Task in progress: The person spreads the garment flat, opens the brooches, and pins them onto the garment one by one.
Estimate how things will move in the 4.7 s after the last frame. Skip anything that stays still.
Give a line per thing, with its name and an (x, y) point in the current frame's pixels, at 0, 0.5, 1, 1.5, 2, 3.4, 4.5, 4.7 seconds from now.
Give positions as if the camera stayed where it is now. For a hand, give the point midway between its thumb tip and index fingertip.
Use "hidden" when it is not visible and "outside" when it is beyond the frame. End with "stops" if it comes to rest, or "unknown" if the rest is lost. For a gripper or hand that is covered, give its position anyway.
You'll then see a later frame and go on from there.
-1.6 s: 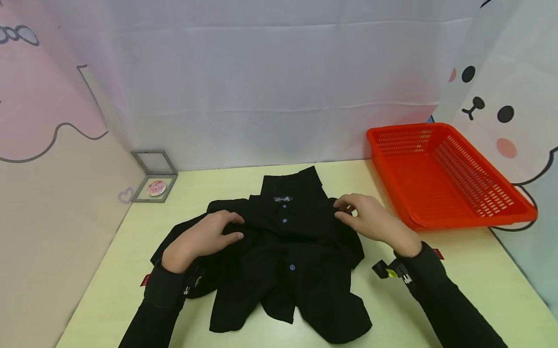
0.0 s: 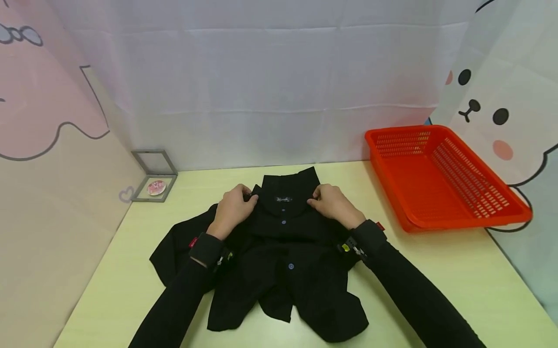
black button-up shirt: (283, 251) (283, 251) (280, 241) (282, 228) (282, 232) (276, 230) stops
left hand: (253, 195) (251, 207) (239, 165) (246, 153) (262, 188) (300, 248) (284, 253) (286, 250)
right hand: (311, 202) (315, 211) (314, 173) (310, 148) (302, 185) (296, 247) (335, 211) (325, 210)

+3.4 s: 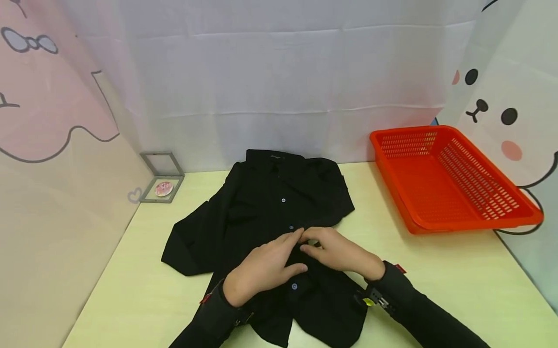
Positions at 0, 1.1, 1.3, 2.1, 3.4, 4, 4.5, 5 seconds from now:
black button-up shirt: (279, 230) (276, 233) (277, 232) (275, 238) (281, 257) (282, 261) (284, 265) (279, 255)
left hand: (303, 249) (287, 253) (289, 251) (287, 246) (290, 226) (290, 227) (298, 228) (285, 217)
right hand: (299, 248) (339, 212) (328, 211) (312, 221) (301, 227) (307, 226) (308, 231) (308, 223)

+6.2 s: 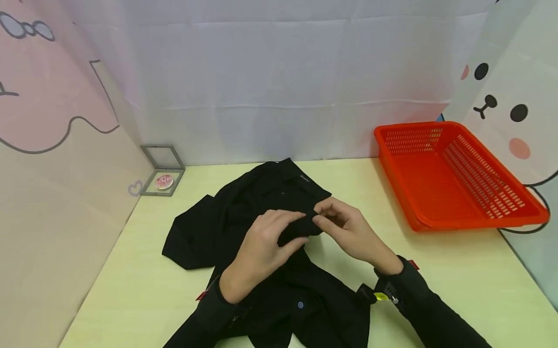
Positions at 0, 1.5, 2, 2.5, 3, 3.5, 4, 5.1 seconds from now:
black button-up shirt: (283, 265) (282, 250) (281, 251) (273, 246) (269, 245) (288, 248) (295, 238) (291, 240)
left hand: (303, 228) (272, 245) (266, 253) (255, 236) (251, 254) (282, 279) (306, 275) (188, 221)
right hand: (313, 219) (368, 208) (355, 236) unknown

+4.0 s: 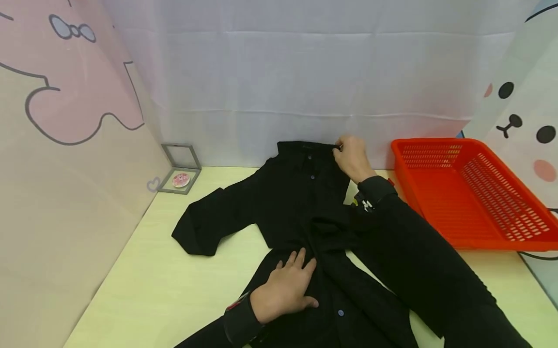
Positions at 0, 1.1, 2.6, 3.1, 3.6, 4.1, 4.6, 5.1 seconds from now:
black button-up shirt: (307, 244) (303, 246) (302, 248) (298, 248) (291, 247) (291, 247) (291, 247) (296, 249)
left hand: (317, 282) (203, 220) (271, 277) (267, 290) (251, 290) (259, 295) (255, 288) (228, 276)
right hand: (335, 149) (327, 271) (353, 239) (371, 239) (350, 210) (349, 208) (335, 257) (349, 321)

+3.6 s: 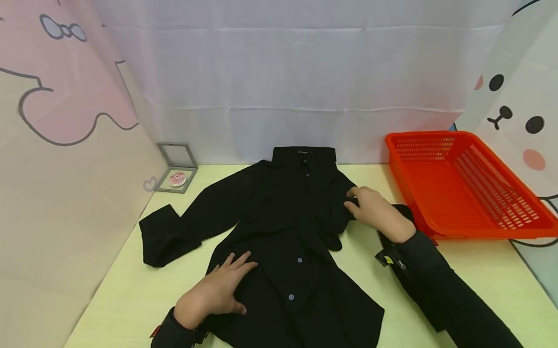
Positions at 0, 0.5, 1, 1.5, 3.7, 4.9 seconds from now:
left hand: (251, 287) (259, 292) (254, 285) (227, 274) (234, 308) (242, 279)
right hand: (347, 205) (346, 203) (333, 251) (349, 314) unknown

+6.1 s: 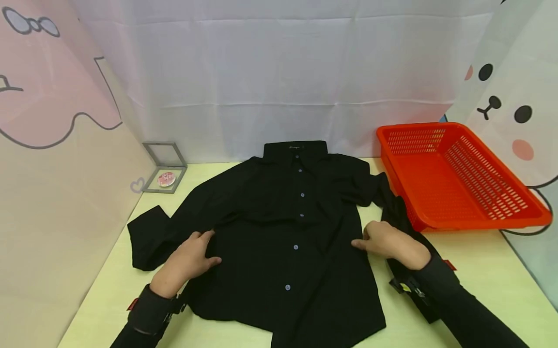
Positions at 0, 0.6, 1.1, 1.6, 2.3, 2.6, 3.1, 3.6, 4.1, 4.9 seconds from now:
black button-up shirt: (288, 240) (289, 240) (289, 239) (291, 239) (292, 244) (297, 244) stops
left hand: (218, 247) (211, 252) (205, 248) (205, 275) (208, 297) (215, 301) (220, 276) (263, 205) (269, 161) (271, 158)
right hand: (357, 248) (364, 284) (358, 250) (370, 254) (372, 276) (389, 291) (364, 247) (326, 200) (314, 167) (316, 147)

